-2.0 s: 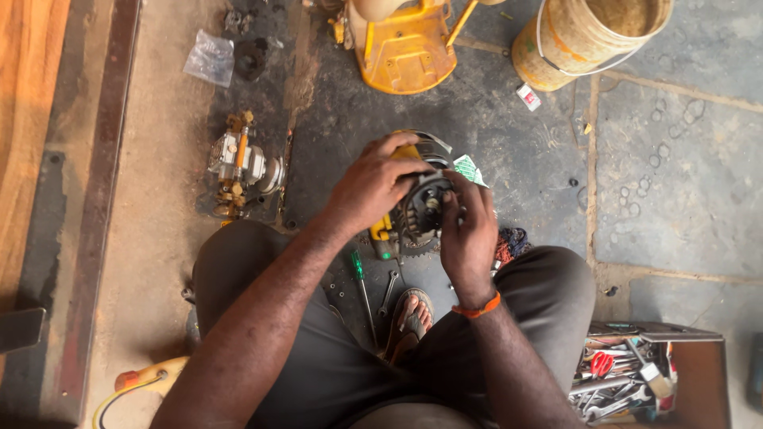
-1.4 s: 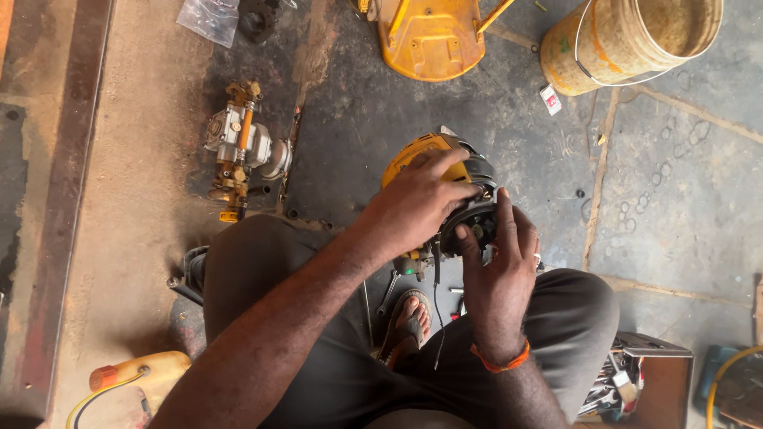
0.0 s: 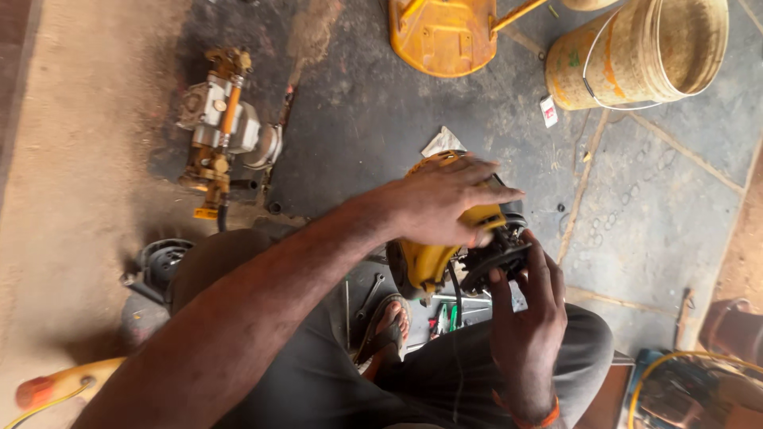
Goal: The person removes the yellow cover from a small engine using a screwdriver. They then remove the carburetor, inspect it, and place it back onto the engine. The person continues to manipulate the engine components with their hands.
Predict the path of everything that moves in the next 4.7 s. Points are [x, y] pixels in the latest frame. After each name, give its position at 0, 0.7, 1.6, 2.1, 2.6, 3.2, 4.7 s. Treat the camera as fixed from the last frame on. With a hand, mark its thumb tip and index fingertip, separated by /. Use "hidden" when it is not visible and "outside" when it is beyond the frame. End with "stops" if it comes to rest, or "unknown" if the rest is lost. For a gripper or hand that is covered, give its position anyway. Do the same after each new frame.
left hand: [494, 241]/[525, 193] [497, 252]/[521, 222] [491, 248]/[512, 232] [468, 239]/[478, 222] [477, 225]/[493, 218] [458, 240]/[469, 164] [375, 246]/[356, 186]
right hand: [494, 271]/[528, 233] [495, 280]/[528, 237] [493, 274]/[529, 236] [488, 269]/[523, 229] [480, 258]/[524, 225] [481, 254]/[500, 231] [307, 294]/[317, 277]

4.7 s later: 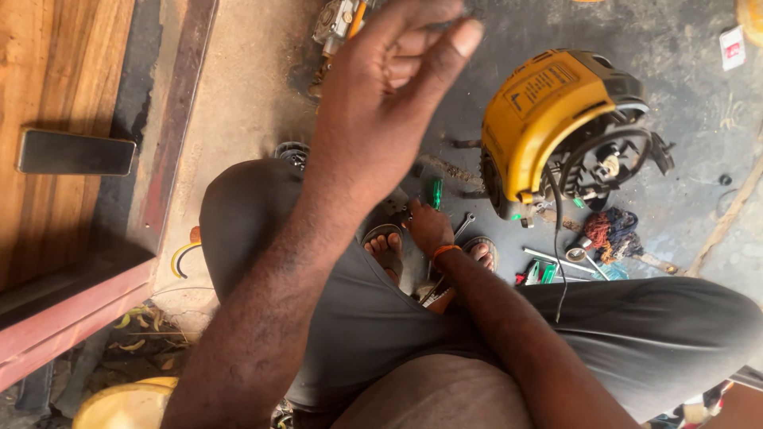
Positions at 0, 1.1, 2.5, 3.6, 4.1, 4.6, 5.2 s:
black round air filter housing: [606, 164] [606, 164] [616, 151] [673, 248] [660, 255] [664, 199] [680, 252]
small metal carburetor: hidden hidden hidden [607, 148] [607, 148] [592, 145] [593, 198]
left hand: [465, 48]/[458, 17] [531, 93]/[510, 57] [587, 125]/[592, 68] [580, 129]/[571, 64] [468, 107]/[453, 109] [586, 163]/[570, 134] [615, 226]/[596, 203]
right hand: [401, 219]/[413, 207] [410, 288]/[401, 262] [569, 156]/[662, 129] [717, 230]/[698, 205] [699, 234]/[661, 206] [631, 181]/[661, 134] [630, 250]/[669, 203]

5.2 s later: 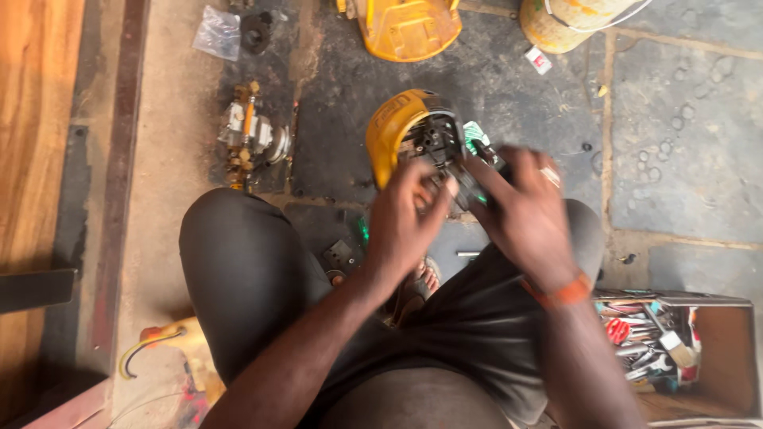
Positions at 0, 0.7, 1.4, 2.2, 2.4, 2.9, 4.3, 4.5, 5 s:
black round air filter housing: [495, 191] [622, 337] [606, 334] [458, 230] [453, 213] [450, 209] hidden hidden hidden
small metal carburetor: [455, 185] [578, 293] stops
flat gray gasket plate with holes: [339, 254] hidden hidden [439, 174] [441, 165] [441, 160] [439, 153] [438, 150] [436, 145]
left hand: [452, 191]/[438, 182] [329, 208]/[317, 213] [341, 229]/[333, 222] [430, 164]/[427, 153] [427, 158]/[419, 148] [425, 149]/[417, 149] [425, 152]/[416, 153] [425, 149]/[413, 144] [426, 155]/[409, 122]
right hand: [474, 206]/[469, 160] [575, 328]/[595, 271] [583, 337]/[582, 291] [446, 181]/[444, 189] [455, 167]/[452, 177] [448, 164]/[447, 176] [442, 152]/[465, 147] [441, 150]/[462, 147] [436, 152]/[464, 141]

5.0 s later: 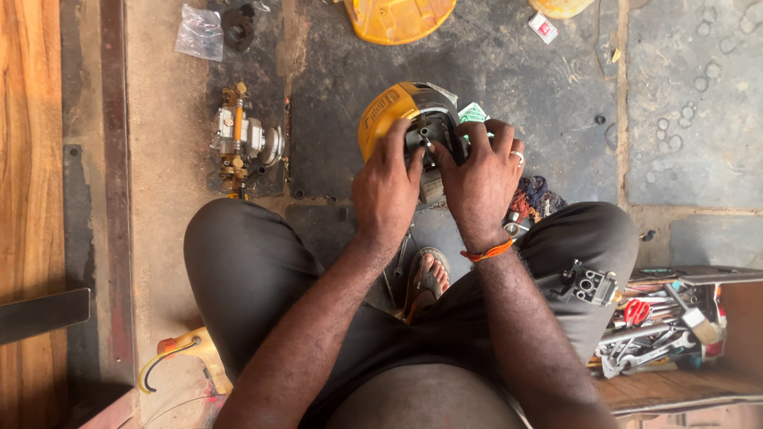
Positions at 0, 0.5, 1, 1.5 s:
left hand: [422, 152]/[401, 119] [417, 156]/[368, 110] [420, 147]/[371, 106] [409, 144]/[366, 106]
right hand: [433, 147]/[462, 133] [434, 154]/[466, 118] [436, 152]/[466, 117] [456, 155]/[471, 132]

